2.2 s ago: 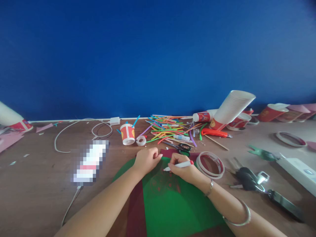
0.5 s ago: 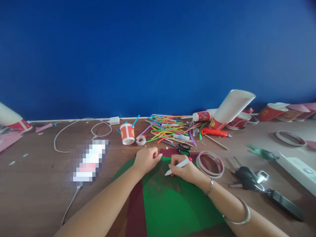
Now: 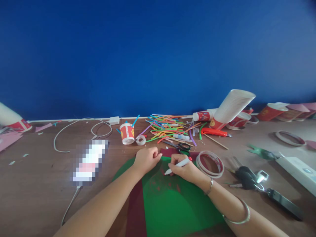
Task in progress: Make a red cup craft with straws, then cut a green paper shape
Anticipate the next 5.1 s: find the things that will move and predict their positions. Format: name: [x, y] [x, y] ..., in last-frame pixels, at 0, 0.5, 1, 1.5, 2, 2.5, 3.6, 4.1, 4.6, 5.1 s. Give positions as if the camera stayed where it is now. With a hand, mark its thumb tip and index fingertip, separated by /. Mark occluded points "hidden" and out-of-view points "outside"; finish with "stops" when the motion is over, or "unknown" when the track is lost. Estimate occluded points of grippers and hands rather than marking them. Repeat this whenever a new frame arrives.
white marker with red ends: [178, 166] [178, 165] [178, 164] [178, 164] [178, 165] [178, 166] [184, 155] [191, 157] [186, 157] [186, 157]
left hand: [161, 155]/[154, 159] [161, 155]/[155, 159] [161, 155]/[155, 159] [161, 155]/[154, 159] [161, 155]/[154, 159] [160, 155]/[154, 159] [159, 148]/[155, 156] [157, 150]/[159, 151] [148, 142]/[150, 135] [145, 136]/[147, 133]
right hand: [168, 165]/[174, 169] [168, 164]/[173, 169] [168, 162]/[173, 167] [167, 163]/[173, 168] [168, 164]/[173, 168] [168, 164]/[174, 169] [176, 150]/[180, 156] [181, 148]/[178, 145] [177, 152]/[176, 148] [178, 152]/[176, 149]

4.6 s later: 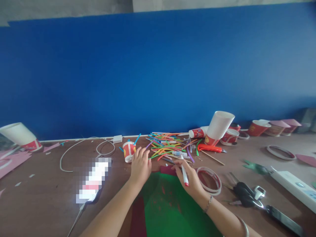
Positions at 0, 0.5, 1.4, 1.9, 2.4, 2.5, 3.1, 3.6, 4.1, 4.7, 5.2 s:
white marker with red ends: [184, 173] [184, 173] [186, 170] [191, 170] [188, 171] [187, 172] [208, 161] [175, 182] [174, 187] [175, 185] [176, 183]
left hand: [149, 159]/[150, 152] [146, 153]/[148, 150] [171, 170]/[171, 174] [178, 174]/[173, 175] [175, 173]/[173, 175] [174, 174]/[172, 177] [153, 169]/[150, 173] [155, 158]/[155, 169] stops
right hand: [176, 168]/[174, 164] [176, 168]/[174, 165] [181, 162]/[178, 172] [182, 163]/[189, 178] [179, 164]/[177, 175] [179, 164]/[177, 174] [194, 151]/[194, 164] [164, 181]/[170, 185] [164, 186]/[168, 190] [165, 183]/[169, 188] [167, 182]/[171, 187]

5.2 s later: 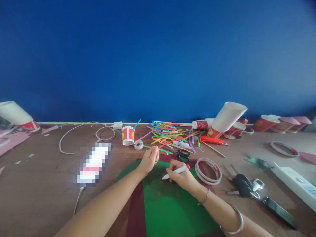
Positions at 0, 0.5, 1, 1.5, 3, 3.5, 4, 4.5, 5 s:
white marker with red ends: [176, 172] [178, 169] [171, 178] [170, 178] [174, 172] [176, 174] [180, 165] stops
left hand: [157, 147]/[156, 157] [158, 147]/[157, 157] [157, 147]/[157, 157] [158, 146]/[157, 156] [151, 141]/[152, 151] [152, 141]/[152, 150] [152, 141]/[152, 151] [156, 144]/[154, 153] [156, 146]/[155, 155]
right hand: [166, 170]/[171, 175] [167, 166]/[172, 172] [162, 178]/[166, 180] [161, 178]/[165, 180] [164, 171]/[167, 173] [164, 172]/[171, 176] [173, 158]/[171, 165] [170, 163]/[175, 167] [170, 162]/[175, 166]

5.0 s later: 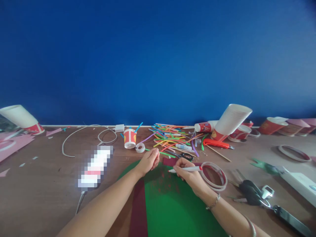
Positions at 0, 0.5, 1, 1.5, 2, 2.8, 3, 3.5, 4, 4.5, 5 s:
white marker with red ends: [186, 169] [193, 167] [189, 169] [195, 172] [157, 141] [150, 147] [150, 147] hidden hidden hidden hidden
curved green paper piece with red drawing: [160, 178] [160, 178] [160, 178] [160, 178] [160, 178] [162, 215] [165, 213] [169, 184] [164, 146] [151, 139] [158, 141]
black-handled scissors: [184, 156] [184, 156] [184, 156] [184, 156] [184, 156] [197, 151] [196, 152] [191, 157] [189, 143] [165, 165] [164, 160]
left hand: [159, 149]/[157, 158] [170, 166]/[170, 168] [173, 173]/[168, 174] [182, 179]/[176, 176] [153, 147]/[149, 149] [162, 180]/[156, 161] [163, 183]/[155, 164] [154, 145]/[151, 144] [153, 142]/[154, 152] [146, 142]/[155, 141] [151, 144]/[161, 144]
right hand: [173, 166]/[178, 170] [186, 158]/[186, 166] [182, 160]/[182, 172] [183, 163]/[190, 174] [189, 153]/[185, 154] [202, 153]/[193, 148] [197, 154]/[191, 147] [181, 158]/[184, 151] [183, 142]/[186, 138] [157, 164]/[158, 169] [156, 156]/[157, 163]

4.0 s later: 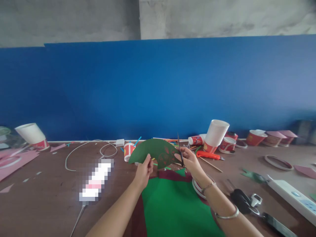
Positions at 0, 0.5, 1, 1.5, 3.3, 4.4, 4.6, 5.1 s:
curved green paper piece with red drawing: [155, 152] [147, 149] [152, 151] [155, 152] [161, 162] [154, 146] [157, 148] [158, 150]
black-handled scissors: [181, 154] [161, 175] [160, 171] [162, 170] [180, 159] [171, 169] stops
left hand: [150, 155]/[151, 164] [144, 156]/[152, 155] [149, 157]/[158, 157] [155, 161]/[161, 161] unknown
right hand: [176, 153]/[179, 150] [153, 174]/[155, 180] [153, 167]/[154, 174] [156, 166]/[157, 175] [173, 162]/[173, 158] [165, 170]/[165, 171] [166, 171]/[166, 174] [166, 171]/[169, 175]

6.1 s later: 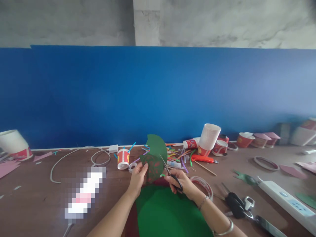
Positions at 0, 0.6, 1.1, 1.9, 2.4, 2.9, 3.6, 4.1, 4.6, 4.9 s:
curved green paper piece with red drawing: [155, 160] [156, 163] [157, 167] [157, 165] [152, 158] [153, 162] [154, 160] [154, 160] [146, 154] [142, 151]
left hand: [149, 164]/[151, 160] [150, 166]/[153, 163] [151, 167]/[154, 168] [156, 169]/[157, 167] [150, 163]/[152, 166] [159, 170]/[160, 173] [161, 164]/[164, 171] [162, 164]/[166, 169] unknown
right hand: [165, 177]/[168, 183] [167, 181]/[171, 187] [169, 185]/[175, 190] [165, 176]/[167, 176] [165, 174]/[167, 177] [167, 170]/[168, 176] [161, 177]/[161, 182] [161, 176]/[162, 181] [161, 178]/[162, 182] [166, 181]/[168, 186]

